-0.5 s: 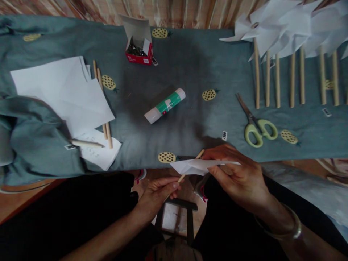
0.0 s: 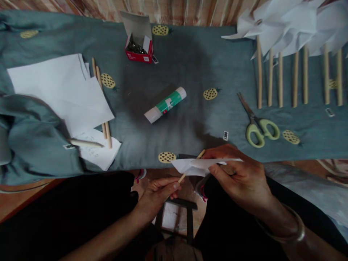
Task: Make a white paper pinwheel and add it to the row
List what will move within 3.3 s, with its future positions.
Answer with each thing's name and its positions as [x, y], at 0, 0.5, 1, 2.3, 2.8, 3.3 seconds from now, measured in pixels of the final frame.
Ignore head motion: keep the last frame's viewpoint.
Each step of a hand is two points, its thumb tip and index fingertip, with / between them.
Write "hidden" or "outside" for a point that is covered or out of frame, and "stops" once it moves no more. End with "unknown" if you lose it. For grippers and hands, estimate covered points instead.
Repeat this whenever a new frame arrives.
left hand: [183, 185]/[183, 181] [186, 193]/[187, 184] [190, 200]/[189, 188] [185, 187]/[183, 183] stops
right hand: [209, 162]/[202, 165] [204, 156]/[199, 155] [200, 158]/[199, 155] [214, 165]/[205, 165] stops

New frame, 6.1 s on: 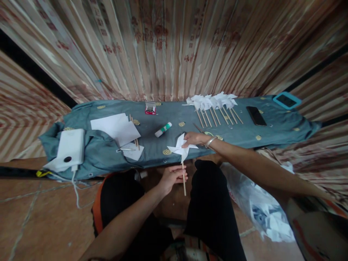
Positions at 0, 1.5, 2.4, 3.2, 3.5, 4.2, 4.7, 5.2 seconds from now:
left hand: [188, 170]/[187, 168] [189, 165]/[187, 167] [189, 164]/[187, 168] [190, 164]/[189, 169] [190, 163]/[189, 169] [184, 163]/[184, 167] [182, 162]/[182, 167] [186, 163]/[186, 168]

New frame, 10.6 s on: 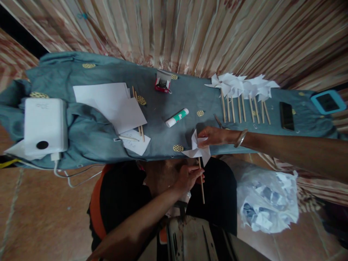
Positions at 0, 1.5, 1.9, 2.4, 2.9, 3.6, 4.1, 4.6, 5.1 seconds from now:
white paper pinwheel on a wooden stick: [198, 149] [208, 123] [211, 124] [220, 135] [218, 136] [217, 134] [214, 130] [212, 125] [220, 121]
left hand: [207, 169]/[205, 175] [213, 149]/[207, 149] [217, 149]/[210, 148] [217, 158]/[213, 157] [215, 159]/[212, 157] [214, 158]/[210, 155] [212, 154]/[208, 151] [214, 151]/[207, 147] [214, 154]/[205, 148]
right hand: [199, 147]/[202, 147] [240, 118]/[229, 118] [242, 121]/[233, 123] [245, 125]/[232, 121] [226, 136]/[221, 132] [223, 136]/[217, 133] [224, 137]/[217, 135] [212, 146]/[207, 142] [215, 140]/[210, 136]

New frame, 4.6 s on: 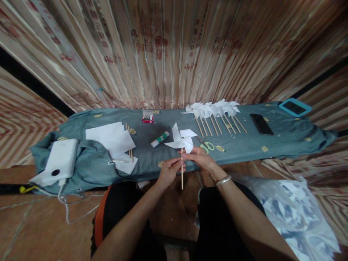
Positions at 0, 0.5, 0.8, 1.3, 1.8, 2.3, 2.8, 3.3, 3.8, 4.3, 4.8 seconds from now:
white paper pinwheel on a wooden stick: [182, 140] [186, 136] [186, 134] [190, 136] [188, 135] [187, 134] [187, 135] [186, 133] [184, 132] [184, 133] [188, 136]
right hand: [181, 156]/[181, 155] [183, 150]/[183, 149] [189, 145]/[189, 145] [203, 132]/[204, 132] [196, 140]/[198, 137] [191, 145]/[194, 140] [205, 131]/[204, 133] [196, 139]/[198, 140] [187, 145]/[190, 147] [193, 140]/[194, 146] [203, 135]/[202, 136]

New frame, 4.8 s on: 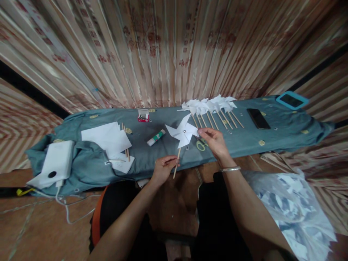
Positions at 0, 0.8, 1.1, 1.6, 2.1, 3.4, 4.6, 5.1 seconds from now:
white paper pinwheel on a wooden stick: [183, 133] [176, 129] [176, 129] [175, 130] [180, 133] [173, 129] [177, 133] [176, 131]
left hand: [181, 160]/[178, 158] [178, 157]/[175, 155] [177, 156]/[175, 155] [176, 157]/[174, 155] [178, 160]/[176, 158] [174, 157]/[172, 155] stops
right hand: [197, 131]/[197, 133] [185, 139]/[187, 142] [181, 141]/[184, 145] [175, 145]/[178, 149] [192, 132]/[193, 132] [175, 141]/[181, 146] [190, 134]/[192, 134] [187, 136]/[190, 137]

